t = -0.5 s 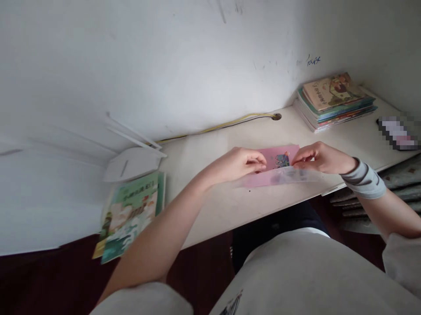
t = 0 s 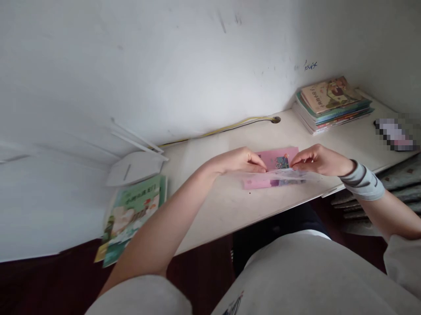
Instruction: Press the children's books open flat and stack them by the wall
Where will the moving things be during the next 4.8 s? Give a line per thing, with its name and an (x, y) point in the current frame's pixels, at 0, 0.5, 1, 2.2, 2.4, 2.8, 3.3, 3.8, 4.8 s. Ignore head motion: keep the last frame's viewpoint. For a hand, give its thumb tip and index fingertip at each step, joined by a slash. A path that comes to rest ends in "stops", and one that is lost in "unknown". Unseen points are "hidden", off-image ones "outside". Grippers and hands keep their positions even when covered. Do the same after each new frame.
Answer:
left hand: (264, 173)/(267, 175) (277, 167)/(274, 174) (285, 151)/(273, 158) (248, 163)/(240, 152) (250, 166)/(240, 154) (269, 165)/(262, 154) (245, 152)/(242, 155) (241, 155)/(239, 147) (270, 163)/(265, 151)
right hand: (294, 168)/(290, 171) (294, 159)/(291, 162) (305, 178)/(306, 183) (291, 150)/(292, 141) (294, 151)/(294, 136) (271, 162)/(268, 153) (288, 139)/(293, 143) (287, 141)/(287, 133) (264, 165)/(263, 152)

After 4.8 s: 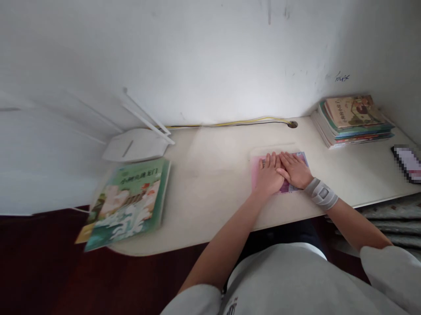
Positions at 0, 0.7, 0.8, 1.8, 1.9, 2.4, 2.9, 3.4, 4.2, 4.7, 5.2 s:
pink children's book in clear cover: (281, 173) (285, 182) (285, 181) (291, 189) (291, 188) (285, 179) (289, 186) (302, 191) (351, 113) (354, 112) (359, 110)
left hand: (282, 170)/(278, 156) (257, 163)/(251, 157) (257, 163)/(250, 158) (255, 157)/(253, 157) (255, 155)/(254, 157) (255, 160)/(253, 161) (256, 161)/(256, 167) (258, 173)/(261, 167) (238, 194)/(233, 184) (241, 196)/(241, 192) (228, 164)/(214, 153)
right hand: (277, 171)/(276, 157) (287, 162)/(288, 155) (287, 162)/(288, 156) (287, 154)/(283, 158) (289, 152)/(288, 157) (302, 151)/(302, 150) (303, 154)/(300, 152) (296, 193)/(283, 183) (355, 122)/(344, 118) unknown

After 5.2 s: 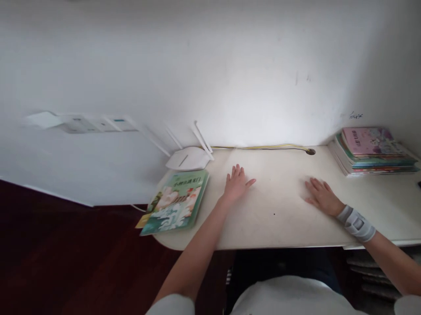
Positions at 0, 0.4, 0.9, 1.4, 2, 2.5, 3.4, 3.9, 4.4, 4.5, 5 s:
green children's book: (178, 200) (178, 200) (178, 200) (178, 200) (181, 201) (243, 169) (275, 193) (275, 193) (278, 190) (279, 190) (289, 190)
clear plastic book cover: (247, 168) (253, 165) (290, 152) (292, 192) (285, 192) stops
left hand: (253, 180)/(243, 170) (246, 175)/(245, 171) (273, 180)/(283, 166) (245, 212)/(249, 203) (199, 206)/(194, 199) (229, 180)/(231, 174) (258, 197)/(257, 190) (261, 201)/(256, 192) (277, 208)/(261, 184) (287, 206)/(273, 182) (316, 210)/(321, 203)
right hand: (307, 198)/(306, 183) (309, 197)/(307, 185) (310, 191)/(316, 173) (312, 222)/(307, 208) (288, 230)/(283, 215) (288, 229)/(283, 216) (301, 214)/(295, 202) (297, 216)/(293, 209) (299, 214)/(294, 211) (304, 211)/(300, 204) (324, 206)/(325, 196)

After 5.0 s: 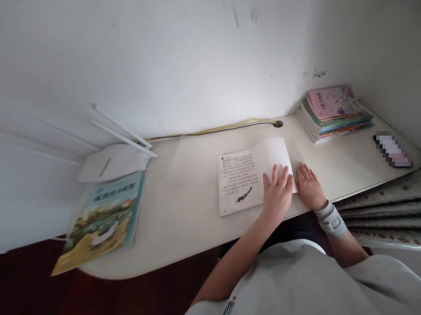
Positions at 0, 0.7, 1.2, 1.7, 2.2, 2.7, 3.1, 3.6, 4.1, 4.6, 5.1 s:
green children's book: (257, 173) (256, 176) (257, 180) (257, 181) (257, 181) stops
clear plastic book cover: (253, 175) (257, 178) (258, 180) (257, 181) (257, 182) (261, 183) (261, 182) (262, 184) (253, 187) (254, 187) (257, 185)
left hand: (289, 186)/(293, 178) (292, 187)/(296, 177) (294, 191)/(297, 182) (281, 160)/(277, 151) (279, 149)/(275, 146) (282, 149)/(277, 153) (280, 157)/(275, 156) (274, 148)/(275, 136) (215, 199)/(211, 187) (215, 200)/(201, 184) (217, 203)/(222, 194)
right hand: (296, 180)/(296, 169) (301, 176)/(297, 166) (299, 177)/(297, 167) (290, 173)/(294, 165) (295, 159)/(292, 150) (294, 158)/(291, 152) (296, 157)/(293, 151) (290, 161)/(290, 153) (277, 174)/(275, 162) (263, 204)/(255, 181) (268, 196)/(264, 176)

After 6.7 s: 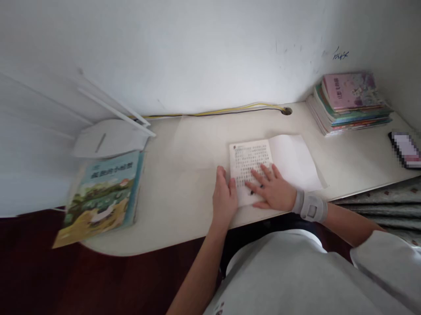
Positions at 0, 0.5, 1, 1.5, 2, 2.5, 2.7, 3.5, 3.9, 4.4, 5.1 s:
green children's book: (272, 169) (276, 167) (275, 167) (275, 167) (278, 167) (281, 173) (281, 172) (306, 164) (304, 165) (308, 164) (308, 163)
left hand: (232, 179)/(220, 166) (238, 182)/(224, 164) (237, 181)/(227, 165) (241, 181)/(232, 167) (246, 181)/(234, 164) (244, 181)/(232, 165) (227, 176)/(225, 167) (304, 190)/(305, 174) (299, 197)/(291, 174) (296, 197)/(284, 175) (293, 197)/(287, 174)
right hand: (253, 208)/(246, 184) (278, 200)/(270, 176) (281, 200)/(272, 182) (301, 192)/(297, 190) (290, 198)/(277, 191) (273, 197)/(271, 170) (283, 172)/(284, 152) (325, 145)/(309, 134) (303, 162)/(307, 147) (286, 167)/(282, 154) (326, 163)/(321, 151)

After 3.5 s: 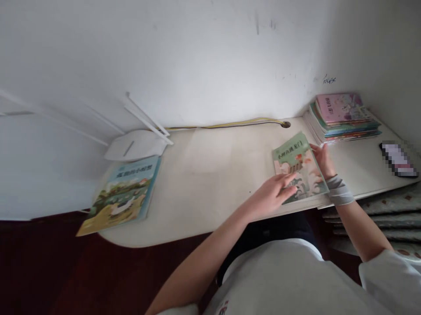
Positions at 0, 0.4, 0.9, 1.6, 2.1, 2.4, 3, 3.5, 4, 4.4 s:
clear plastic book cover: (270, 178) (270, 178) (270, 178) (270, 178) (264, 175) (261, 175) (255, 175) stops
left hand: (295, 188)/(297, 176) (295, 201)/(288, 179) (292, 201)/(281, 181) (290, 201)/(284, 180) (276, 197)/(269, 179) (264, 195)/(257, 178) (268, 199)/(261, 181) (269, 195)/(263, 181) stops
right hand: (317, 152)/(303, 144) (298, 168)/(302, 155) (283, 173)/(280, 162) (317, 167)/(313, 157) (272, 177)/(273, 158) (271, 177)/(266, 160) (269, 178)/(265, 166) (265, 161)/(267, 141) (267, 164)/(268, 152) (267, 162)/(268, 153)

